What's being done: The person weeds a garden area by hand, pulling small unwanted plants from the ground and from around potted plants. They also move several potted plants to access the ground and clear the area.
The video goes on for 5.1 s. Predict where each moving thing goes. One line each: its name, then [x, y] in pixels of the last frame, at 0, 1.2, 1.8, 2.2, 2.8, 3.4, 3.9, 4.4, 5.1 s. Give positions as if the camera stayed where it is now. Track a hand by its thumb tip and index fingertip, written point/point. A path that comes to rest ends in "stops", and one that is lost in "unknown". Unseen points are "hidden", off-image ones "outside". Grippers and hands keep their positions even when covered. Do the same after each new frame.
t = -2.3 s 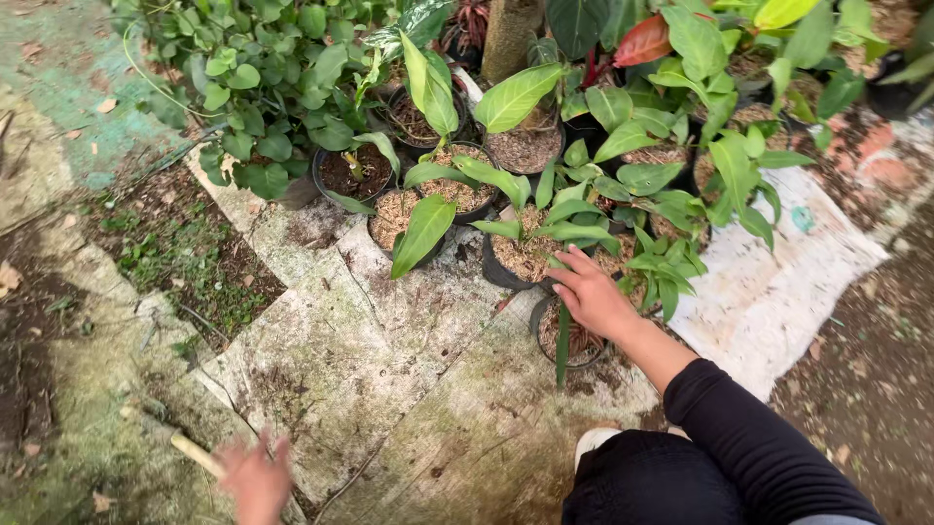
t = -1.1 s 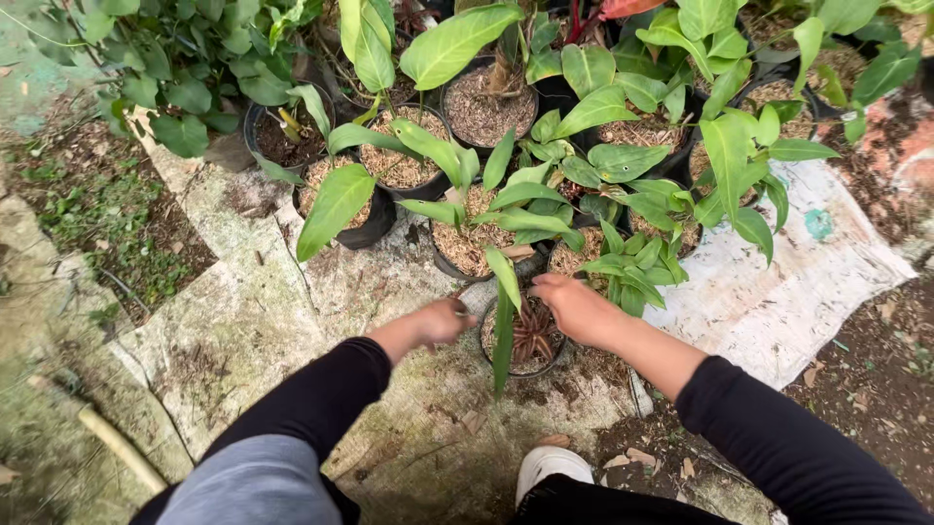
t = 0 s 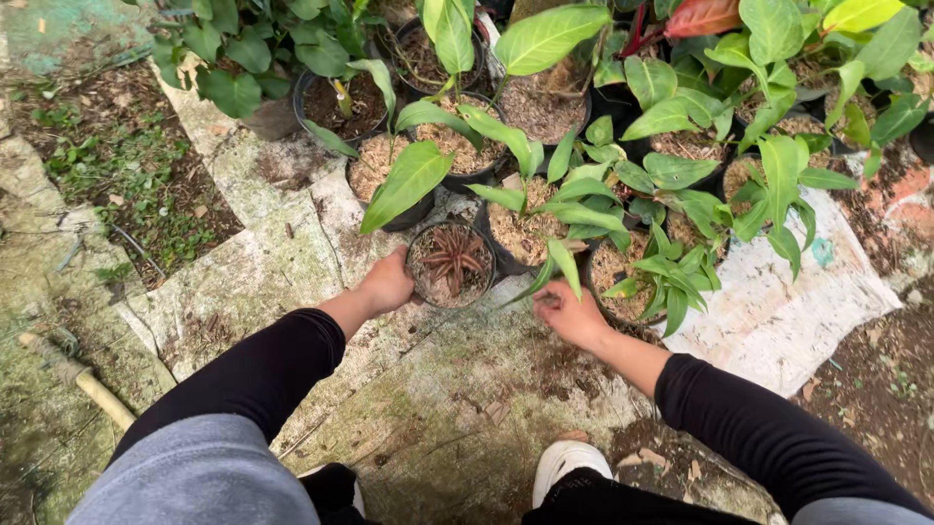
small pot with reddish star-shaped plant: [451, 264] [436, 243] [439, 244] [431, 245] stops
small pot with bushy green plant: [625, 277] [591, 310] [617, 282] [617, 283] [620, 273] stops
left hand: [407, 272]/[404, 240] [407, 279]/[390, 230] [420, 280]/[412, 215] [428, 293]/[437, 234] [402, 225]/[404, 192] [393, 176]/[386, 183] [373, 176]/[380, 181] [383, 182]/[393, 194] [369, 156]/[366, 156]
right hand: [536, 307]/[536, 301] [621, 338]/[616, 327] [624, 309]/[618, 301] [641, 313]/[633, 313] [689, 323]/[677, 323] [495, 270]/[490, 247] [475, 249]/[476, 239] [462, 236]/[458, 228] [483, 216]/[482, 208]

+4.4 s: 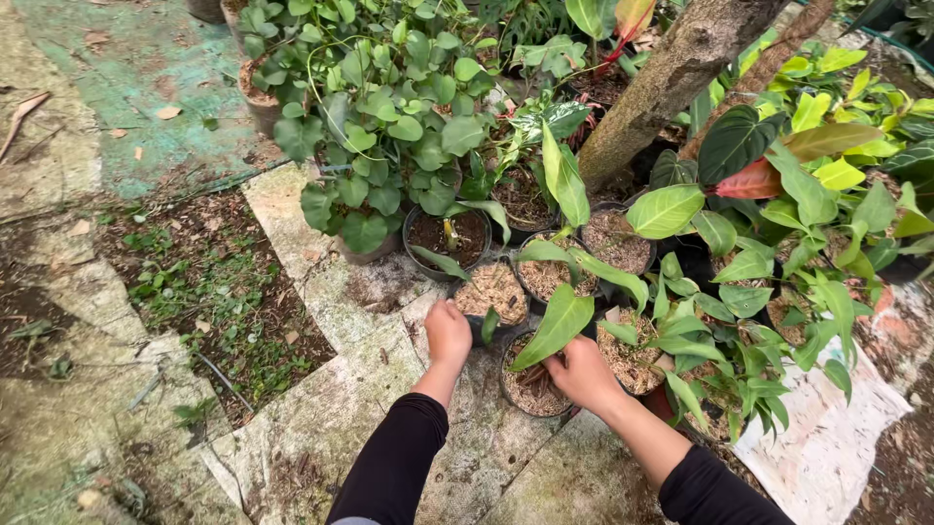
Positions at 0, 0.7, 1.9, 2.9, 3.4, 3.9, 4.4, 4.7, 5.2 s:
left hand: [450, 299]/[456, 309] [459, 282]/[452, 280] [680, 399]/[671, 406] [620, 386]/[619, 389] [600, 385]/[601, 387] [658, 429]/[649, 433] [805, 462]/[780, 456] [836, 452]/[826, 444] [818, 356]/[817, 347]
right hand: [545, 356]/[538, 347] [571, 339]/[567, 331] [746, 319]/[742, 319] [706, 306]/[701, 299] [728, 285]/[731, 288] [745, 302]/[744, 290] [821, 311]/[833, 313] [912, 316]/[899, 307] [848, 299]/[841, 291]

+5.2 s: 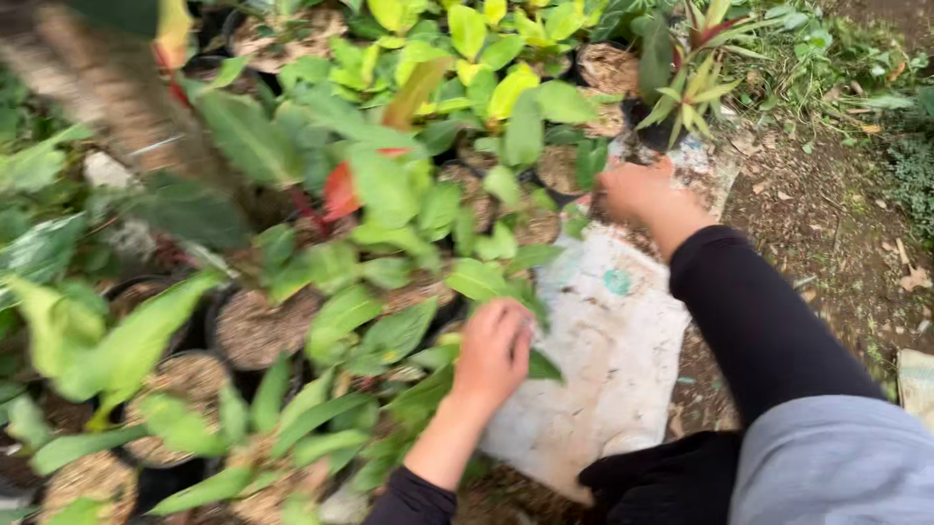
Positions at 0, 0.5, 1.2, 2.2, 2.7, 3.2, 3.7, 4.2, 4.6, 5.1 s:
potted plant with long yellow-green striped leaves: [668, 114] [668, 114] [669, 124] [527, 257] outside outside outside outside outside outside
left hand: [532, 335]/[529, 323] [610, 206]/[619, 181] [623, 214]/[628, 180] [487, 318]/[486, 315] outside outside outside outside outside outside
right hand: [609, 206]/[606, 197] [641, 180]/[643, 170] [657, 156]/[660, 150] [615, 267]/[602, 251] outside [356, 474]/[319, 479] [361, 495]/[349, 491] [357, 506]/[348, 499] [346, 489]/[329, 489] [282, 511]/[272, 509]

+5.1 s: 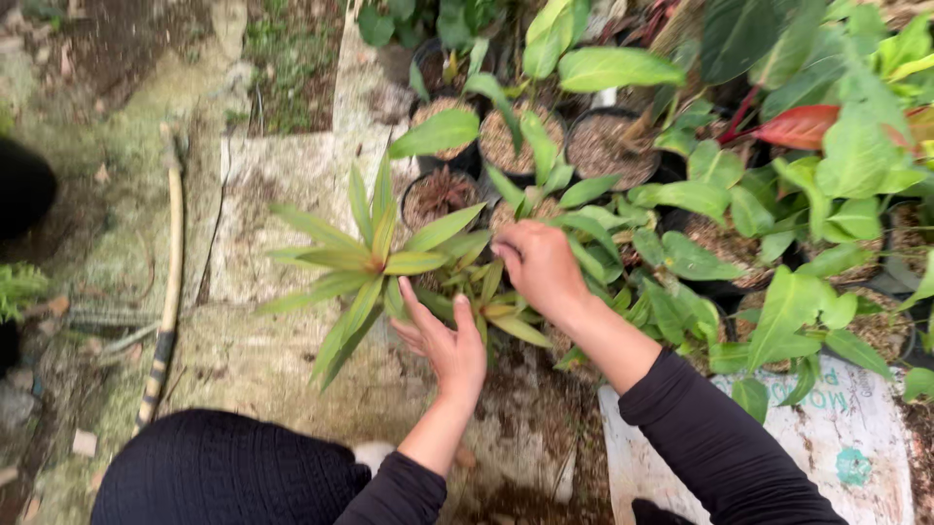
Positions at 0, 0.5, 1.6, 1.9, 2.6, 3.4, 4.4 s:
left hand: [460, 300]/[400, 287] [601, 207]/[596, 153] outside outside [602, 167]/[608, 116] [624, 238]/[643, 211] [624, 234]/[635, 211]
right hand: [500, 250]/[499, 242] [681, 205]/[688, 181] [822, 172]/[828, 166] [849, 202]/[855, 192] [806, 174]/[813, 165] [689, 63]/[703, 52] [691, 61]/[719, 46]

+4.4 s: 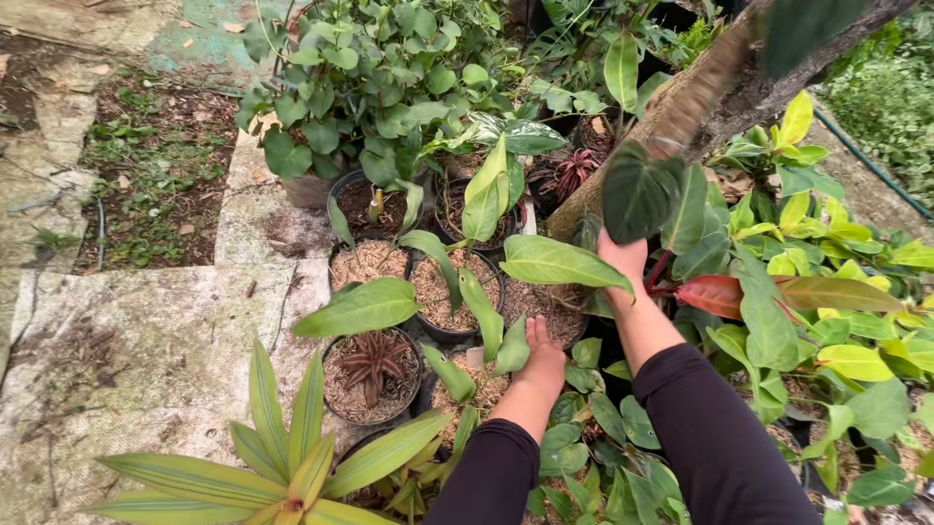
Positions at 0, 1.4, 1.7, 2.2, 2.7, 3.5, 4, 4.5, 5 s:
left hand: [545, 363]/[552, 337] [533, 342]/[546, 320] [549, 355]/[557, 339] [572, 446]/[566, 442] [563, 453]/[571, 442] outside/[515, 488] [459, 491]/[472, 441] [472, 515]/[476, 466] outside/[516, 524]
right hand: [599, 215]/[618, 205] [750, 398]/[738, 382] [739, 461]/[733, 444] [753, 520]/[743, 503] outside outside [707, 451]/[718, 422] [693, 511]/[685, 479] outside

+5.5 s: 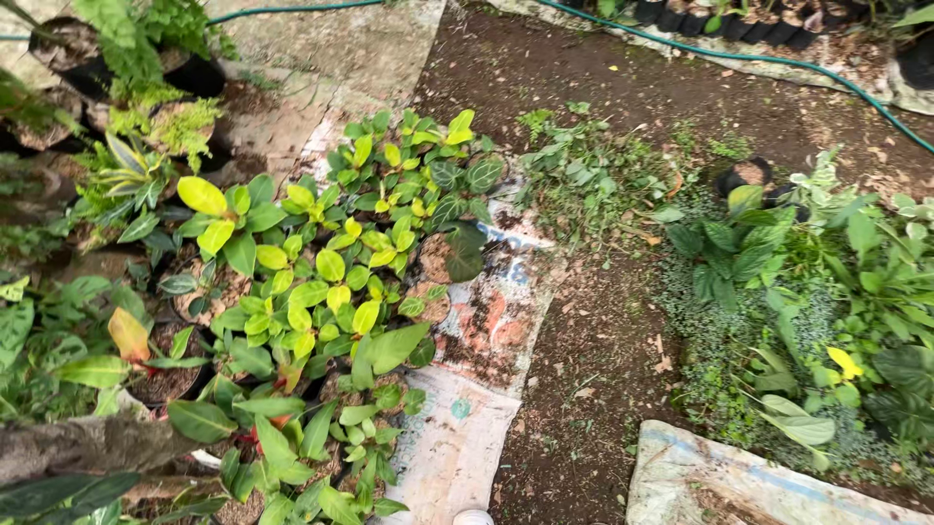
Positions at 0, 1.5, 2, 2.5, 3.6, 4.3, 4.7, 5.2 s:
left hand: [383, 489]/[369, 472] [449, 171]/[445, 174] [437, 77]/[416, 81] [413, 44]/[395, 59] outside outside stops

